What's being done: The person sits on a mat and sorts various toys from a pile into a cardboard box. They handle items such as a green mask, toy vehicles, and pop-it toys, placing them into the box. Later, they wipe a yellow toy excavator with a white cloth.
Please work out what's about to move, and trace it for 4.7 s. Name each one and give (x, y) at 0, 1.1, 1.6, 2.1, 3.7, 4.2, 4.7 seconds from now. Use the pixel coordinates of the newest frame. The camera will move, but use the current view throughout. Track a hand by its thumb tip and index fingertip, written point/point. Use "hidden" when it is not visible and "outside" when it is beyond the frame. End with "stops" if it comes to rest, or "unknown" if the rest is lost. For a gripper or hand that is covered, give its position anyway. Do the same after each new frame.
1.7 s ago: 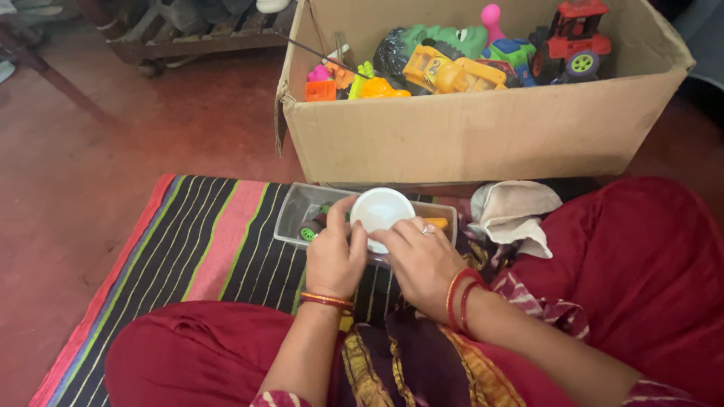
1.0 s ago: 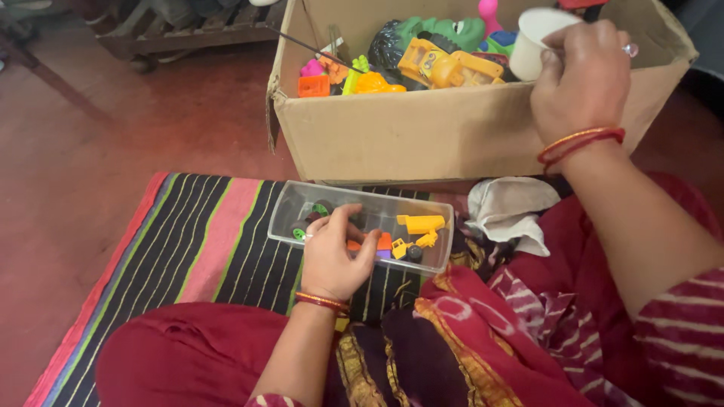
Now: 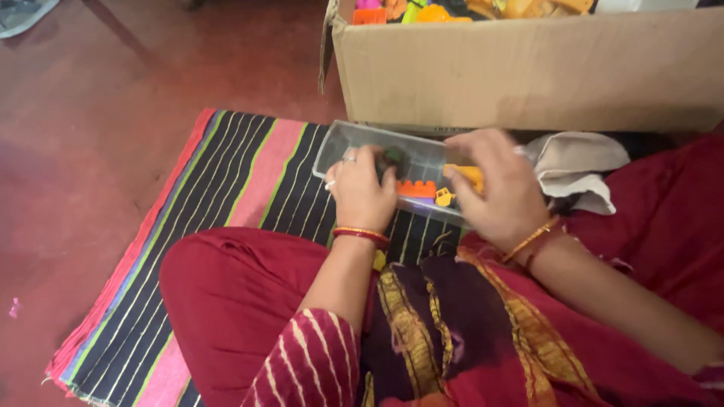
black toy car with green wheels: (387, 159) outside outside outside stops
small yellow toy crane truck: (457, 185) (457, 185) (457, 185) (457, 185) (468, 31) (389, 2) (392, 3)
left hand: (391, 170)/(381, 153) (403, 145)/(389, 134) (425, 179)/(408, 187) (427, 177)/(411, 185) (444, 188)/(421, 189) (441, 184)/(419, 187) (412, 175)/(400, 173)
right hand: (454, 175)/(454, 147) (494, 37)/outside outside outside outside outside outside

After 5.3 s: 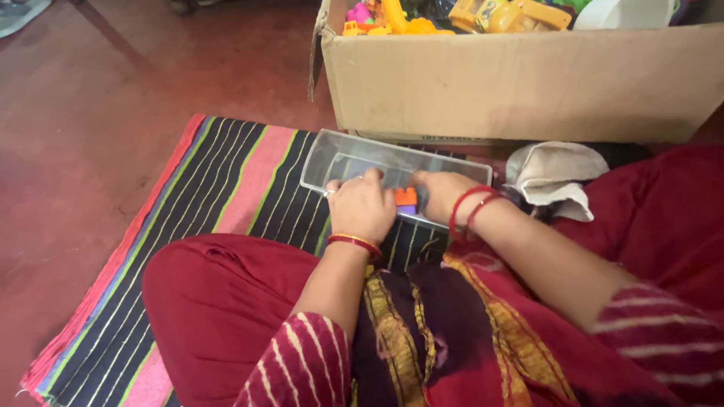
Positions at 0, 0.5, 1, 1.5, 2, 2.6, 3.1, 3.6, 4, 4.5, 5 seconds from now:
clear plastic container: (396, 177) (398, 180) (394, 179) (394, 177) (393, 174) (391, 187) (383, 159) outside outside outside outside
orange and purple toy block: (405, 200) (401, 172) (425, 56) (410, 7) hidden hidden (429, 4) stops
left hand: (388, 189)/(379, 179) (386, 191)/(379, 162) (385, 186)/(380, 175) (387, 183)/(383, 184) (363, 177)/(331, 159) (331, 189)/(315, 194) (255, 174)/(285, 163) (272, 160)/(305, 164) (282, 149)/(315, 157) (288, 146)/(319, 156) (327, 138)/(339, 149)
right hand: (427, 209)/(412, 183) (408, 189)/(413, 160) (429, 86)/(453, 47) outside/(426, 3) unknown

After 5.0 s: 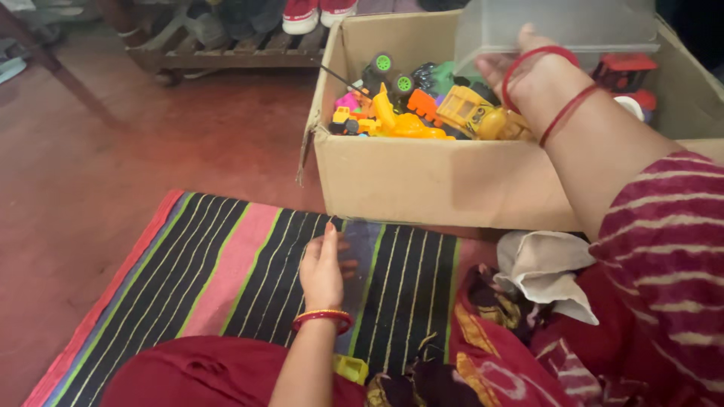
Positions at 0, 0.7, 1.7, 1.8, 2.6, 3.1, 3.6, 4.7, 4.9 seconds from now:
black remote control with antenna: (351, 86) (351, 86) (404, 43) (423, 66) (389, 29) (374, 57) (415, 47) (382, 98) (386, 101)
left hand: (329, 227)/(339, 235) (413, 101)/(393, 96) (375, 85)/(331, 34) (374, 87)/(334, 41) (381, 95)/(356, 80) (377, 81)/(354, 56) (384, 107)/(372, 83) (381, 96)/(366, 86) (381, 100)/(368, 97)
right hand: (531, 32)/(513, 37) (497, 60)/(501, 69) (392, 55)/(395, 48) (414, 35)/(418, 30) (429, 3)/outside (370, 88)/(364, 74) (423, 59)/(430, 41) (388, 109)/(370, 90) (386, 100)/(387, 83)

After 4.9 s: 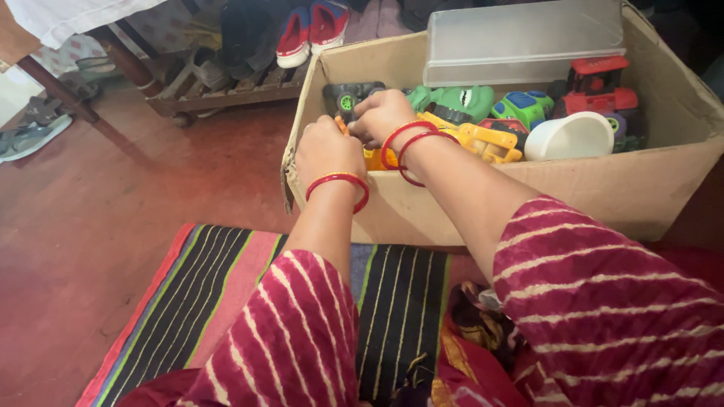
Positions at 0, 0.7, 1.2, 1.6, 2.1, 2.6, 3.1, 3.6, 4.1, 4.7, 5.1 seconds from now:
black remote control with antenna: (355, 128) (365, 122) (381, 140) stops
white cloth: (493, 304) (493, 304) (493, 304) (547, 281) (535, 258) (519, 227) (502, 251) (489, 271) (477, 287) (646, 230) (689, 239)
left hand: (343, 131)/(332, 129) (348, 132)/(331, 131) (355, 137)/(343, 140) (363, 138)/(347, 137) (370, 106)/(335, 126) (549, 215)/(512, 162) (444, 223)/(441, 212) (413, 255)/(432, 255) (423, 317)/(413, 314) (433, 325)/(420, 318) (564, 129)/(554, 113)
right hand: (354, 128)/(356, 110) (360, 119)/(371, 106) (434, 192)/(431, 189) (485, 319)/(472, 299) (517, 248)/(508, 224) (598, 213)/(552, 198) (549, 226)/(509, 201) (458, 300)/(461, 304) (494, 269)/(493, 253) (664, 176)/(692, 174) (686, 173)/(707, 162)

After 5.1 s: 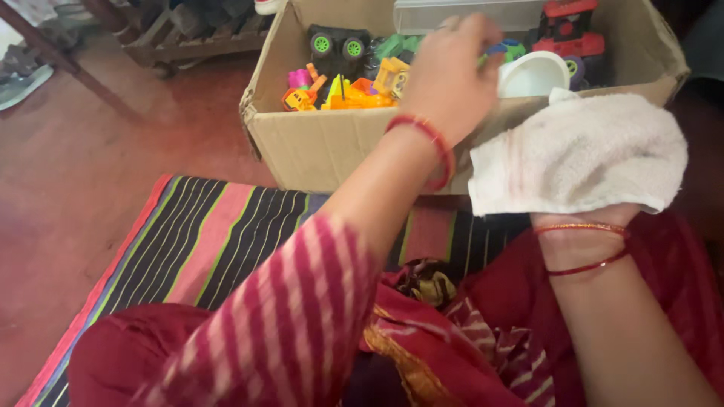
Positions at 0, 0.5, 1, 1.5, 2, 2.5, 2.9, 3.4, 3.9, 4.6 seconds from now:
white plastic cup: (533, 76) (449, 17) (426, 177) (413, 143) (432, 146) (447, 192) (389, 181) (419, 205) (422, 198) (415, 226)
white cloth: (579, 156) (580, 144) (549, 136) (453, 162) (465, 163) (487, 159) (436, 176) (437, 197) (439, 202) (426, 192)
left hand: (496, 58)/(487, 40) (429, 7)/(429, 6) (405, 151)/(405, 142) (439, 128)/(446, 136) (432, 133)/(430, 129) (425, 160)/(416, 179) (358, 163)/(384, 175) (386, 156)/(424, 189) (401, 163)/(418, 182) (389, 182)/(409, 190)
right hand: (599, 96)/(623, 85) (591, 95)/(605, 76) (566, 110)/(570, 83) (446, 182)/(476, 138) (450, 158)/(445, 139) (473, 141)/(457, 149) (460, 165)/(446, 151) (431, 168)/(418, 168) (442, 166)/(420, 167) (428, 172)/(411, 171)

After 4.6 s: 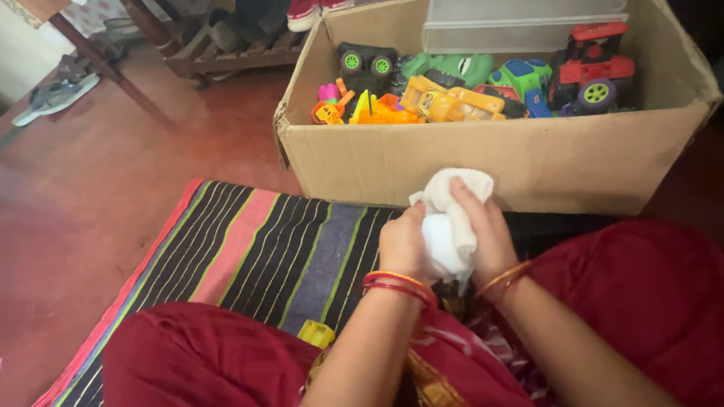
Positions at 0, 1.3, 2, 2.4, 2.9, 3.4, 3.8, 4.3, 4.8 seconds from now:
white plastic cup: (441, 242) (413, 236) (427, 248) (420, 241) (420, 222) (384, 244) (381, 253) (378, 264) (378, 264)
white cloth: (458, 209) (475, 205) (443, 225) (445, 246) (455, 246) (476, 220) (474, 218) (483, 211) (487, 206)
large yellow toy excavator: (451, 104) (451, 104) (451, 104) (451, 104) (451, 104) (451, 104) (451, 104) (477, 97) (473, 1)
left hand: (417, 197)/(436, 206) (363, 202)/(426, 215) (416, 206)/(436, 226) (405, 202)/(423, 222) (430, 208)/(404, 202) (372, 235)/(356, 234) (370, 152)/(337, 121) (484, 64)/(433, 61) outside/(395, 17)
right hand: (458, 189)/(440, 188) (466, 189)/(476, 179) (444, 233)/(437, 214) (439, 248)/(433, 226) (442, 214)/(435, 212) (479, 184)/(473, 182) (480, 180)/(472, 179) (491, 173)/(482, 173) (496, 170)/(488, 166)

